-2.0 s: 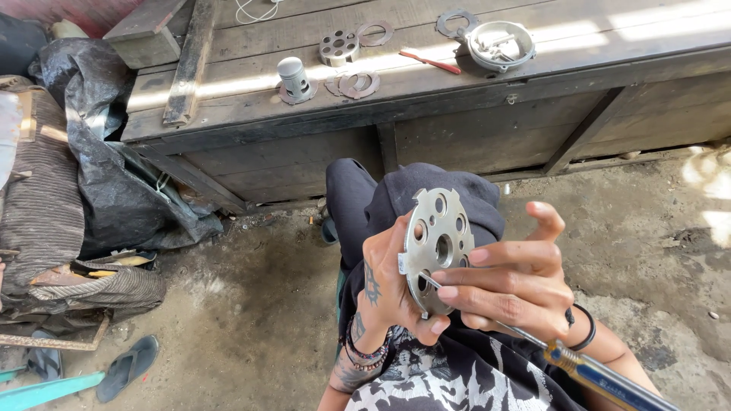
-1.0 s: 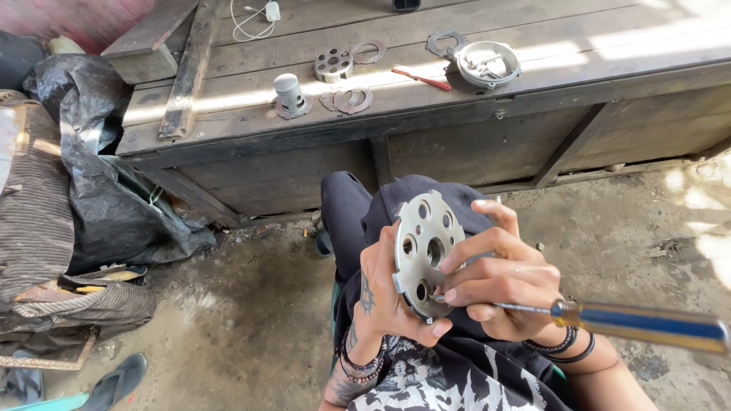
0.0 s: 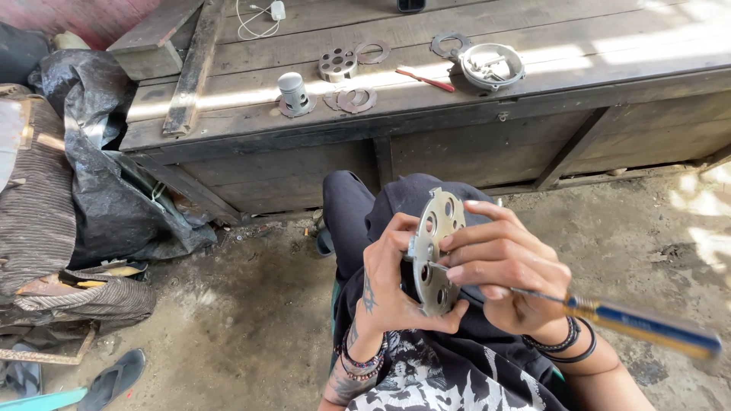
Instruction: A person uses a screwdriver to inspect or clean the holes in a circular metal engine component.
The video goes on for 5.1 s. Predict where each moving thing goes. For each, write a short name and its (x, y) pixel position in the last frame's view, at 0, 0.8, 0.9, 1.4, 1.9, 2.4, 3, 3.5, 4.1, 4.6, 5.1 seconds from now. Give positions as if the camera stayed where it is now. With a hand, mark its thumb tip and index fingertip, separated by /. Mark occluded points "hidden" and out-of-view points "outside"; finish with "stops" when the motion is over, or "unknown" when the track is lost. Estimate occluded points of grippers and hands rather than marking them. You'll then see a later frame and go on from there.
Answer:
round silver clutch plate with holes: (435, 251) (436, 244) (426, 255) (440, 309) (433, 319) (429, 314) (410, 272) (424, 274) (430, 268) (419, 276) (427, 284)
screwdriver with blue and amber handle: (573, 305) (589, 285) (614, 253) (576, 281) (586, 292) (582, 301) (581, 266) (556, 245) (556, 256) (545, 265) (561, 281)
left hand: (469, 299)/(428, 246) (465, 296)/(419, 234) (454, 308)/(409, 228) (444, 379)/(436, 283) (415, 388)/(440, 263) (421, 388)/(438, 277) (411, 309)/(389, 220) (467, 288)/(400, 232) (465, 283)/(411, 232) (462, 303)/(408, 226) (470, 312)/(414, 235)
right hand: (493, 287)/(454, 277) (510, 263)/(468, 255) (533, 245)/(486, 239) (508, 283)/(461, 278) (510, 289)/(463, 280) (492, 281)/(463, 280) (511, 254)/(468, 246) (479, 246)/(451, 250) (480, 238)/(455, 238) (478, 258)/(442, 249) (489, 263)/(453, 249)

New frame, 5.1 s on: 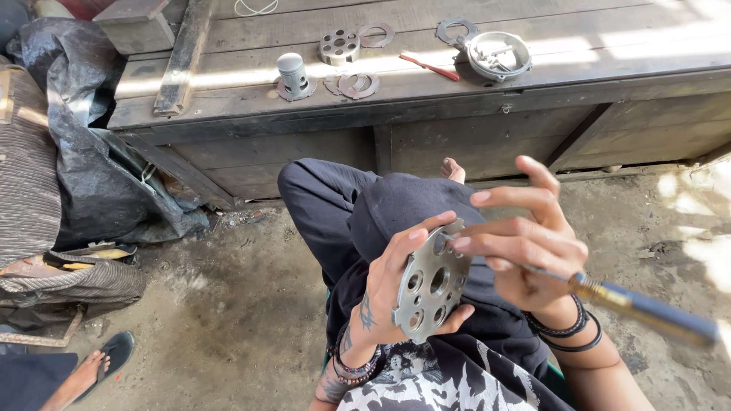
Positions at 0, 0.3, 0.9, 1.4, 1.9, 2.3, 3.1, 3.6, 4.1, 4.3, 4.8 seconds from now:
round silver clutch plate with holes: (434, 280) (440, 281) (416, 285) (413, 284) (408, 280) (411, 274) (408, 272) (409, 274) (402, 267) (397, 264) (388, 259)
screwdriver with blue and amber handle: (577, 282) (612, 258) (586, 255) (578, 264) (549, 235) (542, 299) (542, 278) (539, 204) (555, 176) (565, 232) (551, 256)
left hand: (476, 308)/(423, 229) (481, 306)/(419, 245) (471, 329)/(374, 242) (470, 323)/(367, 243) (466, 316)/(366, 239) (463, 315)/(374, 230) (461, 315)/(375, 230) (465, 305)/(366, 233) (460, 302)/(358, 232) (459, 298)/(361, 227) (428, 261)/(364, 201)
right hand: (503, 261)/(463, 245) (533, 241)/(492, 238) (506, 250)/(473, 245) (501, 255)/(465, 247) (478, 243)/(461, 255) (470, 255)/(456, 242) (478, 245)/(454, 240) (472, 227)/(466, 250) (495, 218)/(473, 247) (481, 259)/(460, 266) (463, 262)/(451, 259)

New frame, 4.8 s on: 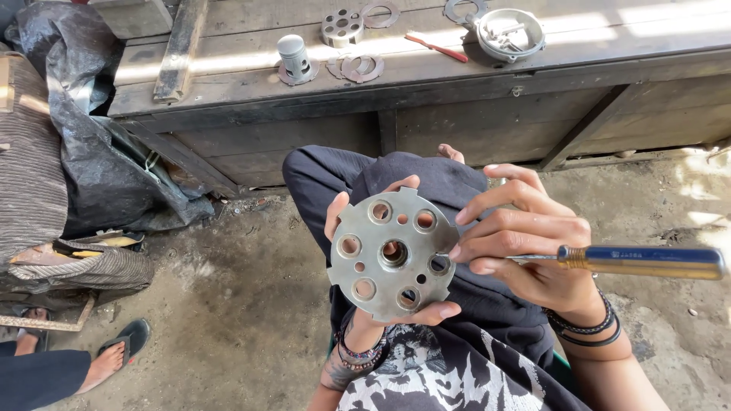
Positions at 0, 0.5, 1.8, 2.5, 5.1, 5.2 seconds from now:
round silver clutch plate with holes: (393, 253) (392, 252) (399, 251) (405, 251) (430, 258) (430, 258)
screwdriver with blue and amber handle: (568, 258) (537, 235) (540, 269) (559, 266) (547, 293) (539, 282)
left hand: (434, 255)/(367, 195) (392, 249)/(346, 199) (385, 261)/(352, 202) (383, 270)/(355, 205) (449, 272)/(424, 193) (393, 209)/(443, 184)
right hand: (472, 263)/(458, 259) (457, 263)/(446, 269) (455, 269)/(440, 267) (471, 259)/(447, 259) (459, 275)/(447, 261) (455, 271)/(446, 258)

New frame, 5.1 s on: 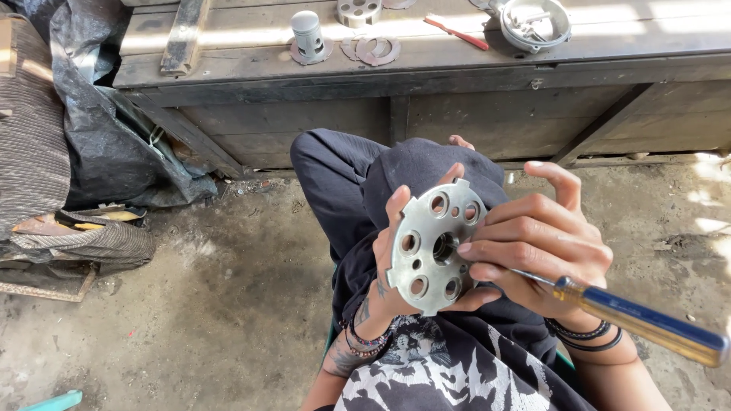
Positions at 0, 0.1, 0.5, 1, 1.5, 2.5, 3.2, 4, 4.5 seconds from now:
screwdriver with blue and amber handle: (567, 290) (559, 279) (555, 269) (556, 266) (563, 254) (561, 258) (560, 255) (552, 267) (614, 281)
left hand: (459, 263)/(438, 181) (404, 196)/(457, 172) (396, 200)/(451, 172) (396, 200)/(453, 172) (499, 289)/(433, 182) (498, 293)/(430, 181) (499, 295)/(435, 185) (494, 301)/(418, 179) (461, 272)/(421, 173)
right hand: (474, 267)/(461, 252) (470, 263)/(459, 249) (472, 255)/(459, 248) (471, 254)/(458, 247) (474, 245)/(462, 244) (475, 245)/(467, 245) (475, 250)/(468, 249) (465, 263)/(450, 258) (521, 257)/(493, 241)

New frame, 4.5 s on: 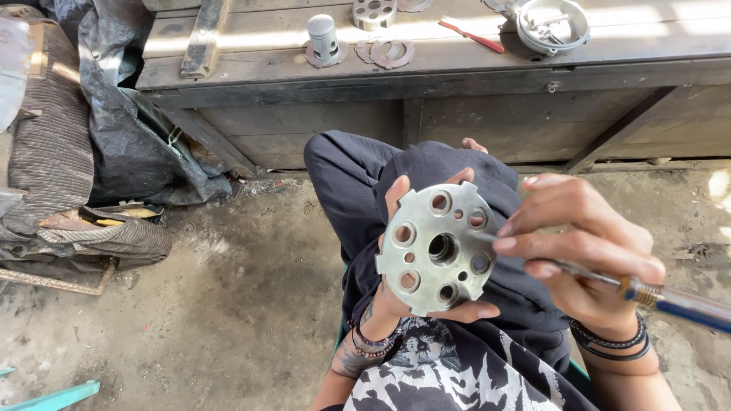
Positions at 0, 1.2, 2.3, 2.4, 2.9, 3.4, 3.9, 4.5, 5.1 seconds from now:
round silver clutch plate with holes: (439, 248) (439, 251) (459, 271) (462, 270) (462, 272) (469, 270) (447, 269) (440, 270) (429, 261)
screwdriver with blue and amber handle: (629, 289) (715, 270) (623, 266) (624, 262) (630, 273) (640, 265) (710, 254) (648, 259) (684, 258)
left hand: (472, 275)/(433, 175) (443, 249)/(437, 170) (502, 324)/(439, 220) (507, 323)/(448, 223) (508, 320)/(451, 225) (515, 304)/(467, 234) (487, 346)/(423, 222) (472, 350)/(415, 219) (469, 342)/(422, 206)
right hand: (533, 262)/(505, 245) (618, 238)/(592, 226) (542, 251)/(498, 243) (542, 247)/(499, 242) (546, 256)/(506, 247) (555, 263)/(503, 259) (629, 246)/(568, 223) (558, 241)/(513, 232) (600, 247)/(541, 239)

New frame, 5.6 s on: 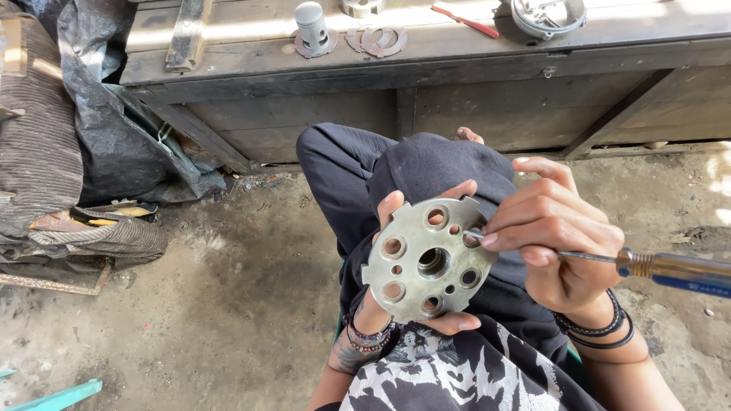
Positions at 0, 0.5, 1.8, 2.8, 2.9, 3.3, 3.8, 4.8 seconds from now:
round silver clutch plate with holes: (431, 261) (428, 259) (423, 257) (444, 269) (434, 260) (430, 260) (426, 264) (437, 276)
screwdriver with blue and amber handle: (625, 263) (614, 252) (605, 272) (577, 174) (564, 192) (645, 218) (611, 231) (574, 166)
left hand: (460, 334)/(415, 196) (471, 324)/(398, 199) (478, 327)/(392, 214) (492, 328)/(412, 214) (486, 319)/(403, 200) (481, 324)/(399, 199) (473, 334)/(394, 204) (478, 346)/(409, 209)
right hand: (537, 249)/(490, 245) (521, 252)/(487, 250) (507, 247)/(473, 235) (513, 217)/(506, 245) (508, 231)/(502, 255) (541, 220)/(512, 224) (512, 236)/(492, 234) (521, 206)/(494, 239)

